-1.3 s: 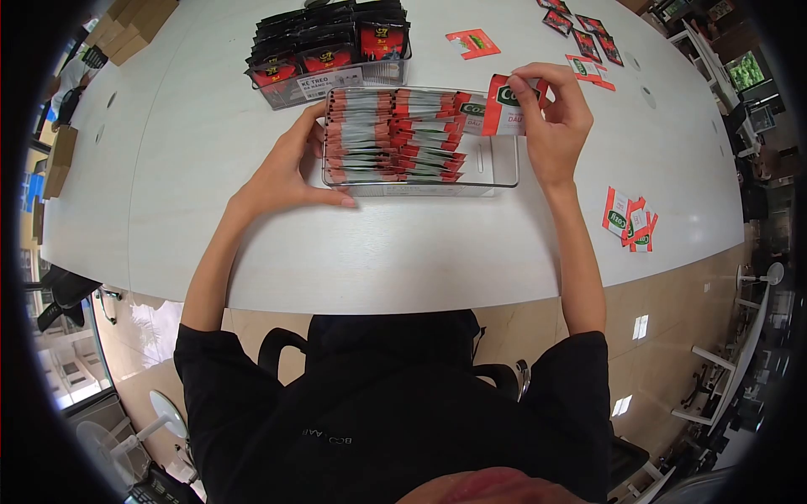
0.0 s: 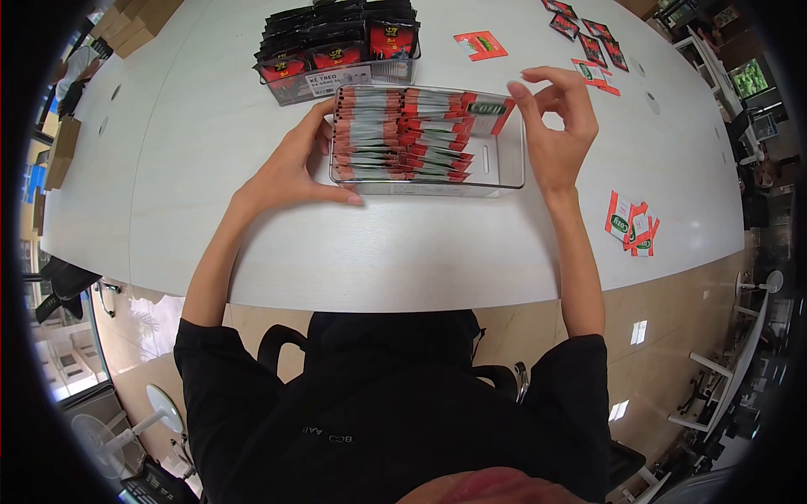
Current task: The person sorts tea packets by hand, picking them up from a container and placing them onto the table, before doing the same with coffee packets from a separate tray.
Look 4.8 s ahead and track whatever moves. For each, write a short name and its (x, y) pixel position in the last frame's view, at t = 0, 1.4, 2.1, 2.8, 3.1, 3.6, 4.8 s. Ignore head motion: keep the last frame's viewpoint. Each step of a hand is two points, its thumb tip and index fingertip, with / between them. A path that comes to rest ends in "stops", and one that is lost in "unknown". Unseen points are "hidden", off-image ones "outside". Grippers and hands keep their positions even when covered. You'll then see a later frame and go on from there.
stack of Cozy tea packets: (642, 237) (591, 254) (588, 237) (581, 250) (581, 244) (570, 234) (560, 234)
right hand: (514, 84)/(527, 77) (577, 240)/(620, 213) (572, 236)/(583, 206) (574, 243)/(599, 210) (570, 249)/(592, 219) (558, 244)/(570, 227) (530, 227)/(531, 203)

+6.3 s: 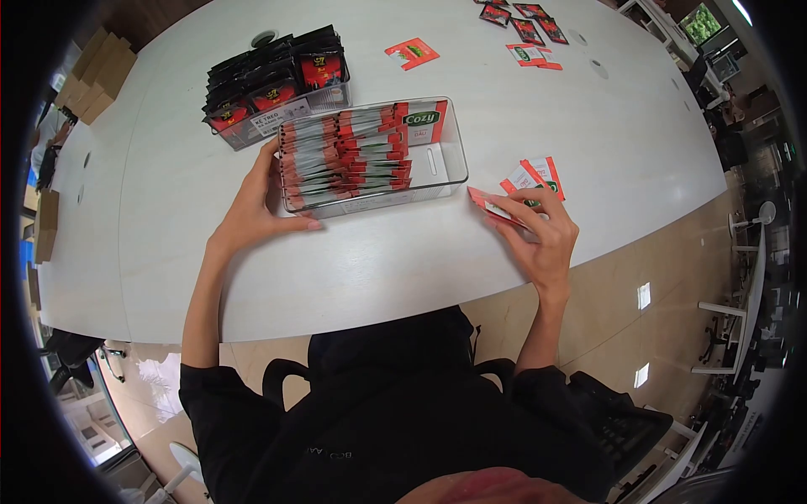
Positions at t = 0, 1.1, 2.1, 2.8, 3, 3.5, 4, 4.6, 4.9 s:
stack of Cozy tea packets: (502, 209) (511, 216) (488, 217) (547, 185) (494, 157) (471, 154) (473, 160) (404, 117) (408, 117)
right hand: (497, 216)/(502, 195) (502, 218)/(519, 194) (482, 224)/(499, 206) (561, 195)/(561, 172) (522, 159)/(512, 141) (477, 167)/(467, 128) (475, 166)/(471, 134) (425, 113)/(392, 73) (427, 114)/(399, 91)

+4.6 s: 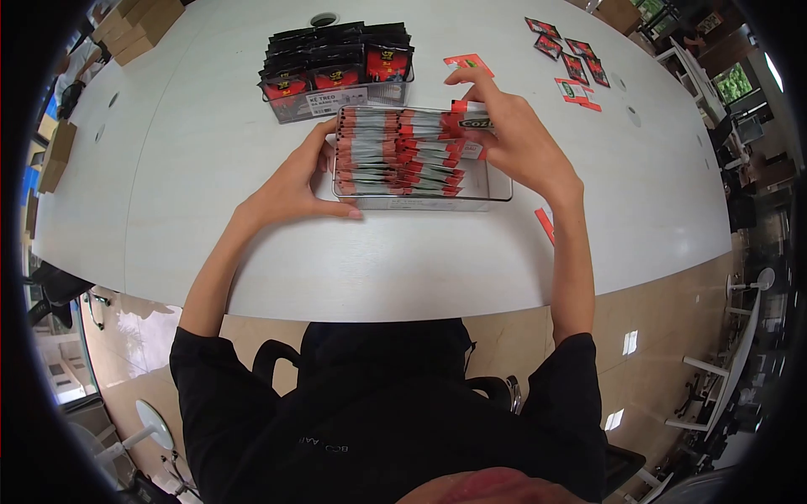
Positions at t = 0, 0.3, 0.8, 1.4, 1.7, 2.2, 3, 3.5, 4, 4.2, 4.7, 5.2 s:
stack of Cozy tea packets: (474, 130) (473, 130) (477, 145) (474, 149) (474, 149) (474, 149) (474, 149) (474, 149) hidden hidden hidden hidden
small bunch of Cozy tea packets: (545, 223) (545, 223) (545, 223) (555, 218) (538, 242) (553, 159) (516, 128) (488, 130) (478, 145) (478, 143) (477, 144) (475, 136)
right hand: (484, 129)/(463, 85) (482, 131)/(463, 103) (479, 161)/(472, 106) (562, 217)/(576, 191) (532, 243)/(544, 214) (570, 162)/(572, 127) (525, 110)/(548, 77) (500, 120)/(510, 100) (478, 135)/(474, 126) (491, 130)/(489, 122) (472, 129)/(474, 122) (507, 112)/(504, 114)

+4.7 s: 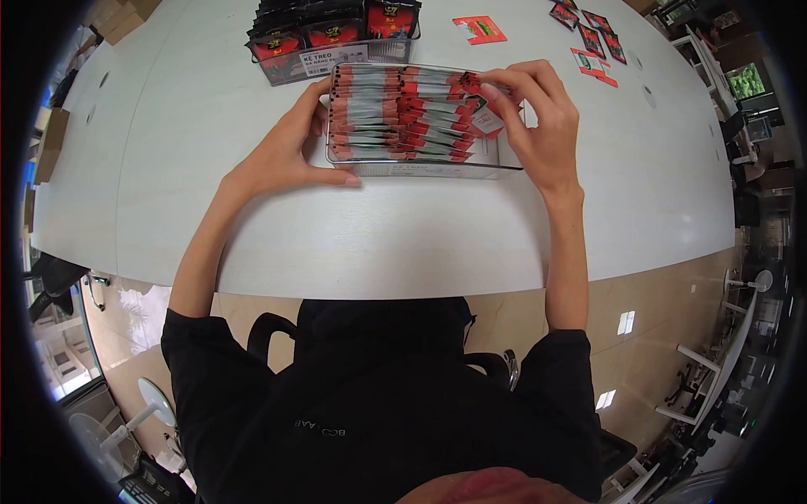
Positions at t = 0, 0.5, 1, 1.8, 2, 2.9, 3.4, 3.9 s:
pair of Cozy tea packets: (591, 66) (591, 66) (591, 66) (591, 66) (597, 65) (565, 58) (536, 57) (519, 50)
right hand: (485, 92)/(487, 84) (524, 76)/(521, 78) (509, 112)/(513, 72) (547, 83)/(557, 66) (567, 71)/(583, 62) (558, 68)/(568, 61) (538, 70)/(542, 56) (518, 78)/(522, 59)

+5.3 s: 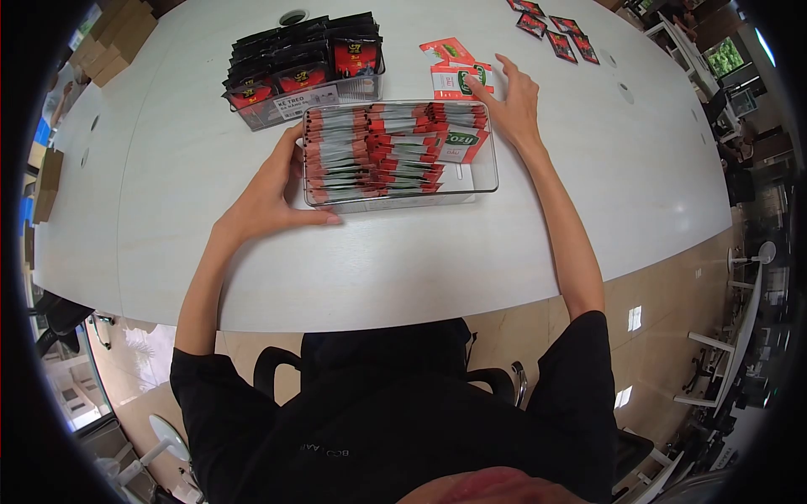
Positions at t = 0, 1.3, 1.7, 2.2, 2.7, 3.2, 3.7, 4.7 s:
pair of Cozy tea packets: (459, 82) (508, 88) (518, 120) (522, 137) (519, 122) (512, 121) (503, 132) (498, 115)
right hand: (466, 85)/(492, 68) (515, 66)/(524, 48) (517, 97)/(506, 79) (523, 119)/(524, 109) (522, 120)/(527, 112) (515, 111)/(514, 99) (503, 144)/(494, 110) (483, 118)/(476, 83)

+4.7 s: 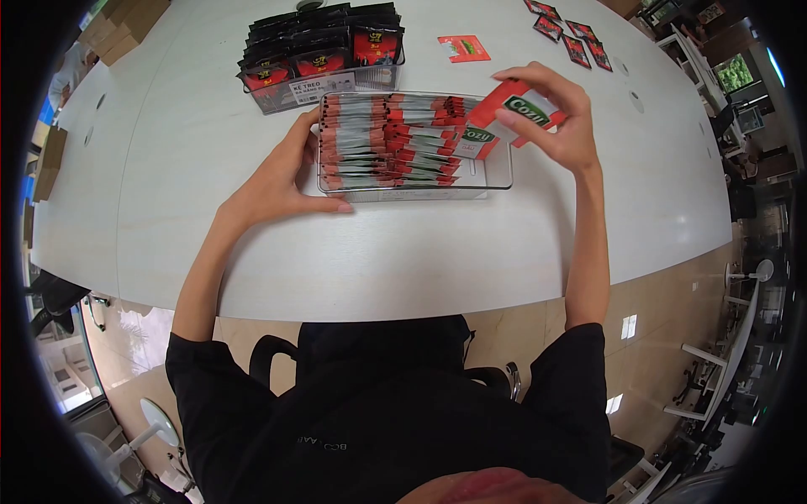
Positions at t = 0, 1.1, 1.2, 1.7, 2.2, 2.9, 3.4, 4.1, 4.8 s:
pair of Cozy tea packets: (516, 113) (484, 142) (482, 148) stops
orange-red Cozy tea packet: (464, 49) (464, 49) (464, 49) (464, 49) (464, 49) (472, 84) (500, 102) (502, 106) (510, 118)
right hand: (503, 116)/(498, 80) (485, 132)/(475, 119) (483, 138)/(470, 127) (483, 160)/(464, 87) (500, 81)/(497, 59) (479, 103)/(480, 74) (509, 119)/(513, 86) (504, 111)/(516, 78) (503, 118)/(522, 90)

